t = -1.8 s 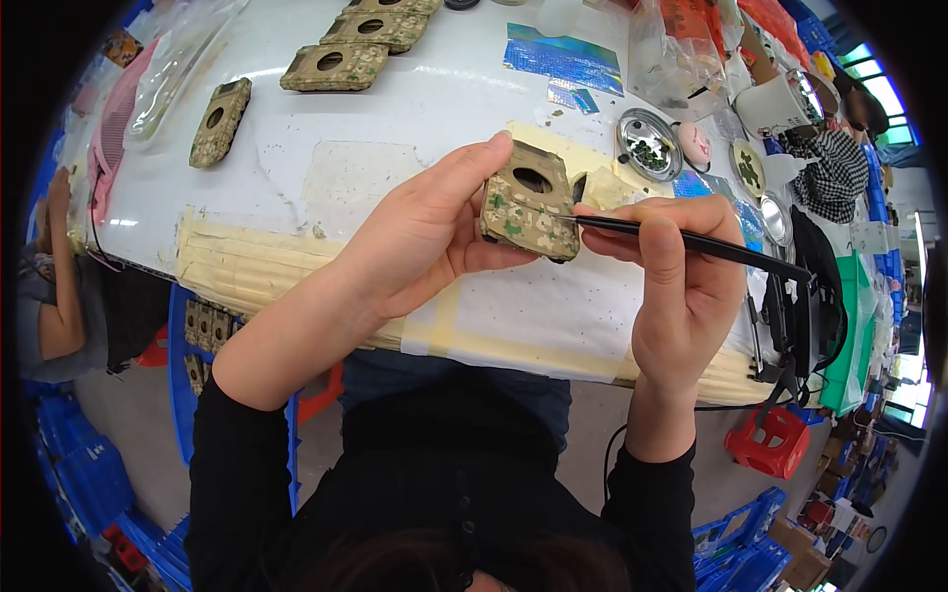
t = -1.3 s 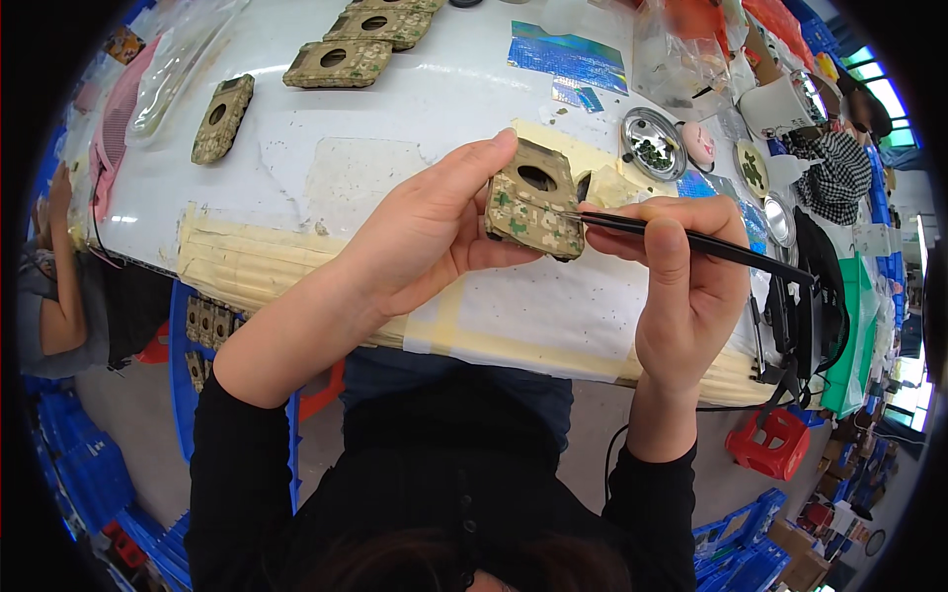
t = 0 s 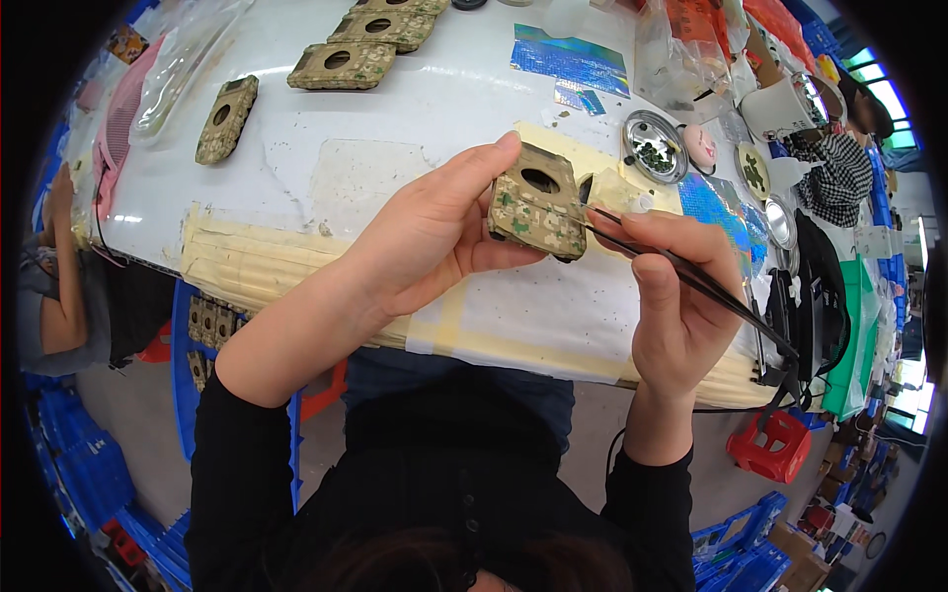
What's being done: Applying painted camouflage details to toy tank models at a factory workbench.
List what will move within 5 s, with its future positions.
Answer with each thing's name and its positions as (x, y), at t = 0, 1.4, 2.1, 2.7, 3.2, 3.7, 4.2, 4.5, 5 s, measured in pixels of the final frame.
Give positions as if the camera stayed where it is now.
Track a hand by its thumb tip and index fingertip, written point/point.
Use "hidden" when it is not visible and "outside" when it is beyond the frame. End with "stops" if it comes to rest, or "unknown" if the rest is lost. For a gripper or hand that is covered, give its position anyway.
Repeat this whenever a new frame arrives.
camouflage toy tank hull: (538, 201) (538, 203) (533, 202) (531, 203) (534, 208) (534, 207) (526, 183) stops
black tweezers: (692, 277) (685, 278) (740, 305) (730, 334) (690, 281) (702, 282) (684, 265) (705, 313) (629, 331)
thin glue applicator needle: hidden hidden hidden (682, 237) (620, 213) (632, 213) (648, 197) stops
left hand: (500, 131)/(548, 171) (506, 132)/(552, 168) (498, 135)/(545, 173) (500, 140)/(547, 176) (503, 144)/(548, 177) (505, 141)/(550, 175) (485, 124)/(539, 155) stops
right hand: (625, 257)/(631, 224) (614, 252)/(621, 225) (719, 229)/(723, 230) (692, 247)/(714, 238) (649, 212)/(641, 206) (666, 209)/(660, 201) (661, 204)/(677, 194) (692, 304)/(701, 224) (575, 325)/(589, 315)

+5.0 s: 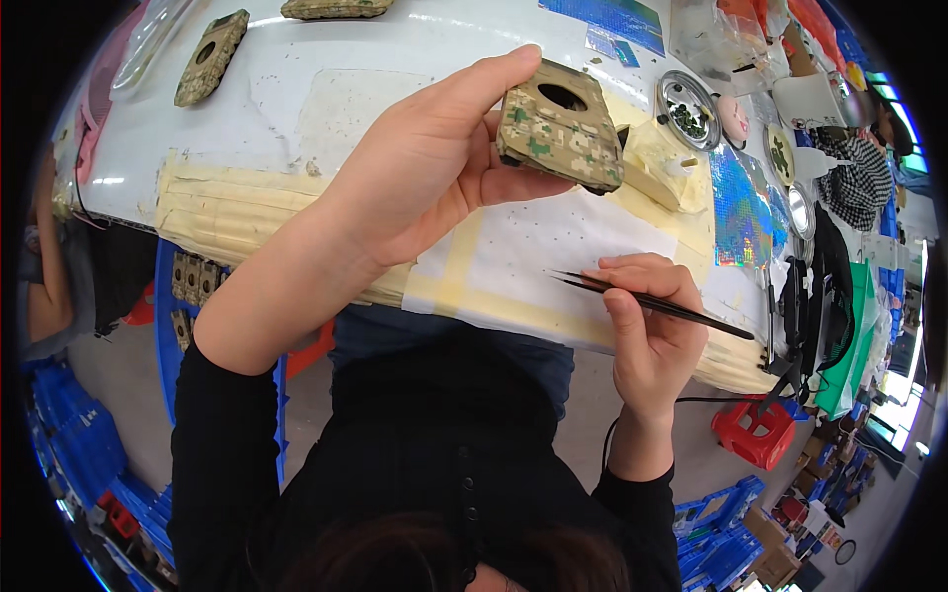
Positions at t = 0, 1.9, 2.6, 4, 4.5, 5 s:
camouflage toy tank hull: (560, 124) (563, 129) (552, 142) stops
black tweezers: (655, 303) (648, 297) (799, 215) (773, 192) stops
left hand: (516, 46)/(569, 96) (522, 50)/(572, 97) (528, 54)/(586, 129) stops
right hand: (596, 291)/(611, 281) (592, 287)/(604, 280) (784, 195)/(752, 183) (725, 164)/(705, 159) (713, 170)/(707, 156) (705, 173)/(703, 153)

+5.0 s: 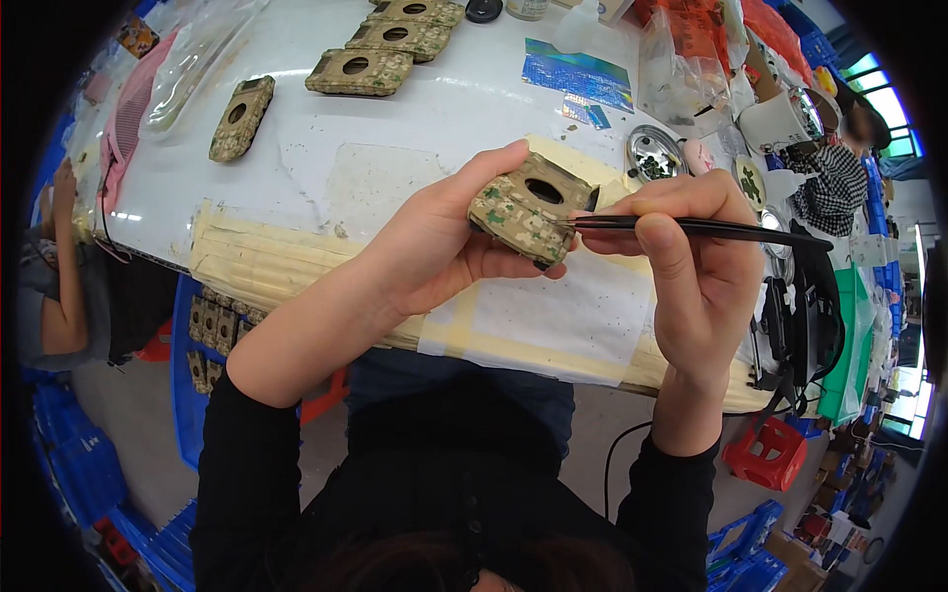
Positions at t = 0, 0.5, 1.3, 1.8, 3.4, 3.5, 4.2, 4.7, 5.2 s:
camouflage toy tank hull: (533, 209) (531, 211) (509, 217) (509, 219) (531, 233) stops
black tweezers: (701, 228) (695, 216) (694, 203) (692, 201) (691, 223) (690, 223) (696, 232) stops
left hand: (514, 139)/(559, 189) (515, 143)/(562, 189) (504, 145)/(564, 200) (509, 146)/(564, 204) (526, 157)/(572, 210) (531, 159)/(571, 211) (527, 152)/(574, 211) (524, 150)/(569, 208) (530, 155)/(568, 210)
right hand: (644, 222)/(644, 206) (663, 202)/(647, 198) (646, 206)/(627, 204) (645, 206)/(624, 212) (644, 224)/(636, 222) (644, 224)/(636, 222) (652, 229)/(643, 226) stops

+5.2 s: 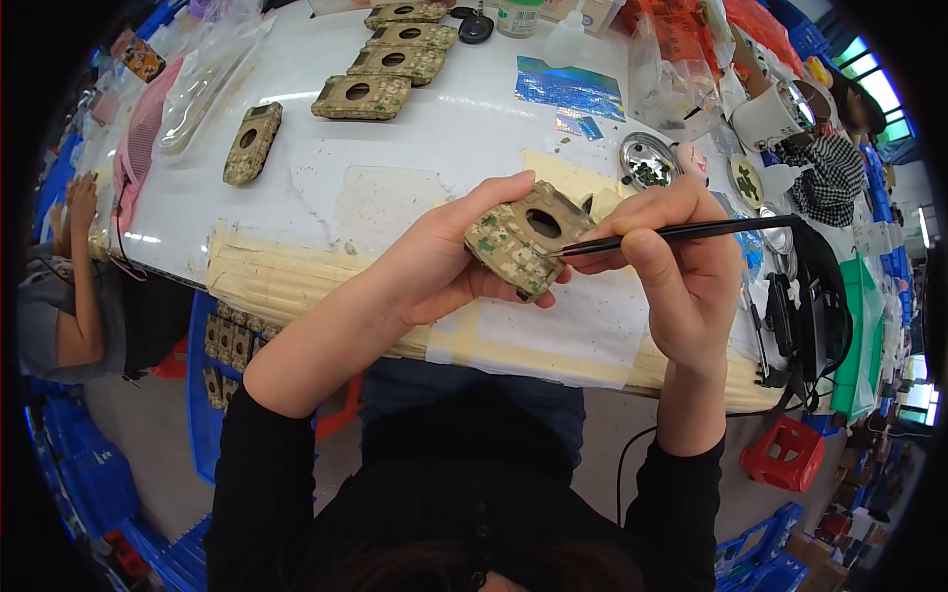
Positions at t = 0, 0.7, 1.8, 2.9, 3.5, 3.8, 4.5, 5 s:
camouflage toy tank hull: (529, 240) (528, 238) (531, 233) (503, 219) (507, 230) (515, 237) stops
black tweezers: (677, 232) (677, 234) (700, 222) (686, 262) (728, 285) (693, 265) (720, 273) (711, 275)
thin glue applicator needle: hidden hidden hidden (642, 218) (668, 223) (626, 246) (668, 223) (658, 222)
left hand: (522, 170)/(563, 219) (523, 168)/(563, 222) (516, 162)/(568, 213) (486, 228)/(491, 169) (489, 233)/(502, 178) (505, 246)/(509, 182) (508, 263)/(500, 181) (503, 257)/(497, 179)
right hand: (634, 234)/(627, 227) (628, 239)/(626, 230) (685, 209)/(666, 203) (650, 231)/(666, 213) (677, 233)/(697, 228) (652, 233)/(651, 228) (682, 218)/(684, 224) (665, 220)/(681, 223)

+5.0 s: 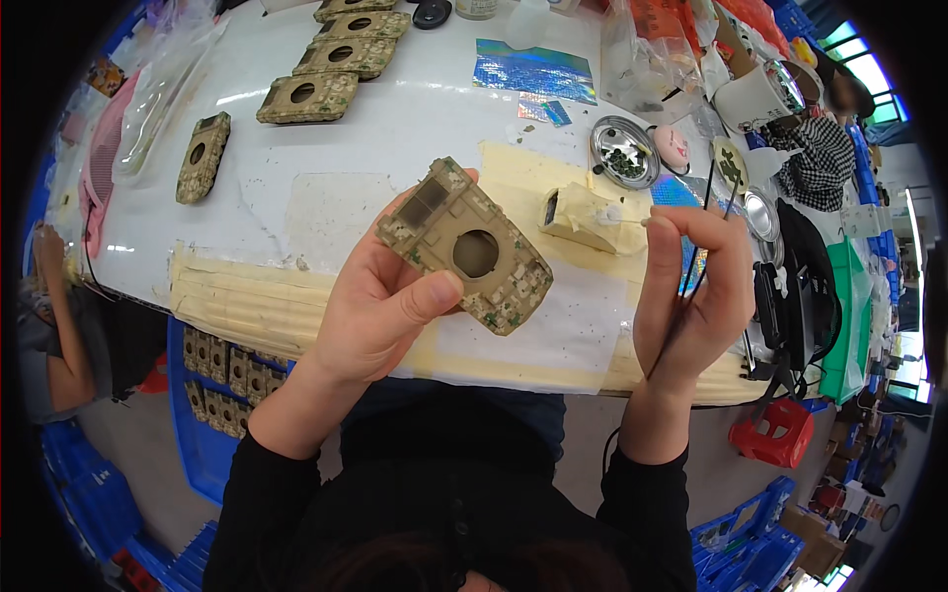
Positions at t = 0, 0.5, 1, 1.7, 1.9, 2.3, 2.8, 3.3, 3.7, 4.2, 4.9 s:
camouflage toy tank hull: (465, 246) (469, 248) (470, 248) (471, 248) (461, 243) (355, 242) (278, 223) (258, 196) (263, 190) (216, 215) (217, 452)
black tweezers: (693, 281) (652, 273) (650, 272) (654, 269) (711, 268) (662, 248) (695, 259) (696, 271) (698, 278) (711, 296) (738, 298)
thin glue applicator needle: (633, 222) (578, 253) (576, 251) (580, 246) (653, 215) (623, 200) hidden hidden hidden hidden hidden
right hand: (641, 220)/(659, 223) (607, 234)/(599, 237) (603, 234)/(598, 235) (612, 226)/(604, 229) (683, 208)/(677, 209) (635, 201)/(644, 196) (680, 209)/(675, 202) (681, 215)/(675, 209) (674, 220)/(674, 215) (700, 228)/(696, 208) (734, 231)/(722, 211)

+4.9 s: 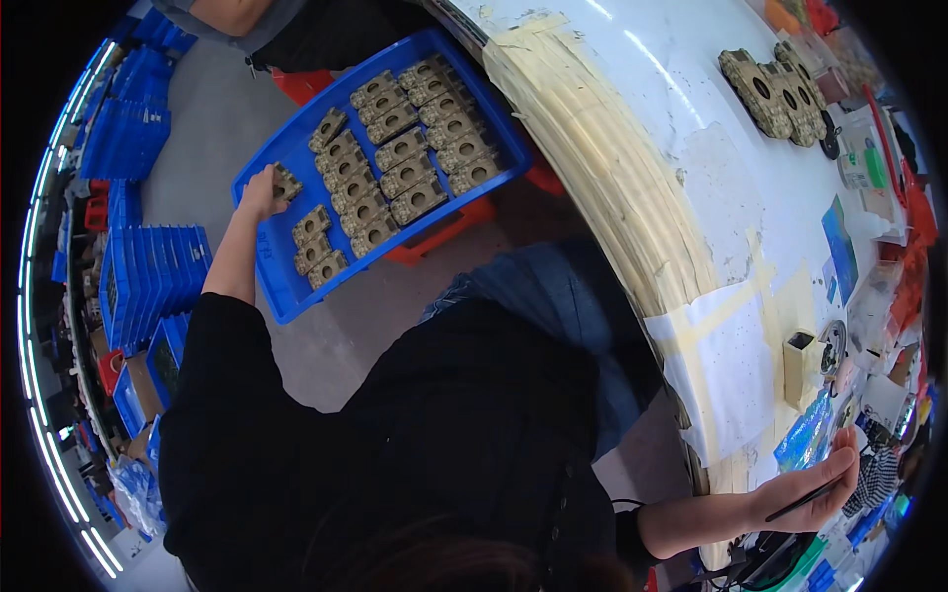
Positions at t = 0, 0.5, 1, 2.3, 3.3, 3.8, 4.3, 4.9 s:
camouflage toy tank hull: (286, 185) (301, 201) hidden hidden hidden hidden hidden hidden
camouflage toy tank hull: (755, 95) (755, 95) (755, 95) (847, 329) (821, 321) (817, 327) (818, 327) (825, 311)
black tweezers: (818, 488) (815, 507) (813, 476) (831, 488) (833, 476) (833, 446) (832, 444) (815, 445)
thin glue applicator needle: hidden hidden hidden hidden (845, 406) (834, 383) (831, 381) (826, 392)
left hand: (282, 208)/(274, 179) (299, 176)/(288, 175) (734, 93)/(762, 78) (869, 337)/(862, 314) (839, 306)/(829, 309) (837, 306)/(828, 313) (839, 308)/(830, 313) (844, 295)/(834, 297)
right hand: (851, 453)/(850, 438) (853, 469)/(855, 450) (836, 444)/(834, 436) (848, 438)/(846, 448) (846, 417)/(856, 420) (841, 396)/(845, 392) (838, 395)/(844, 389) (832, 401)/(836, 409)

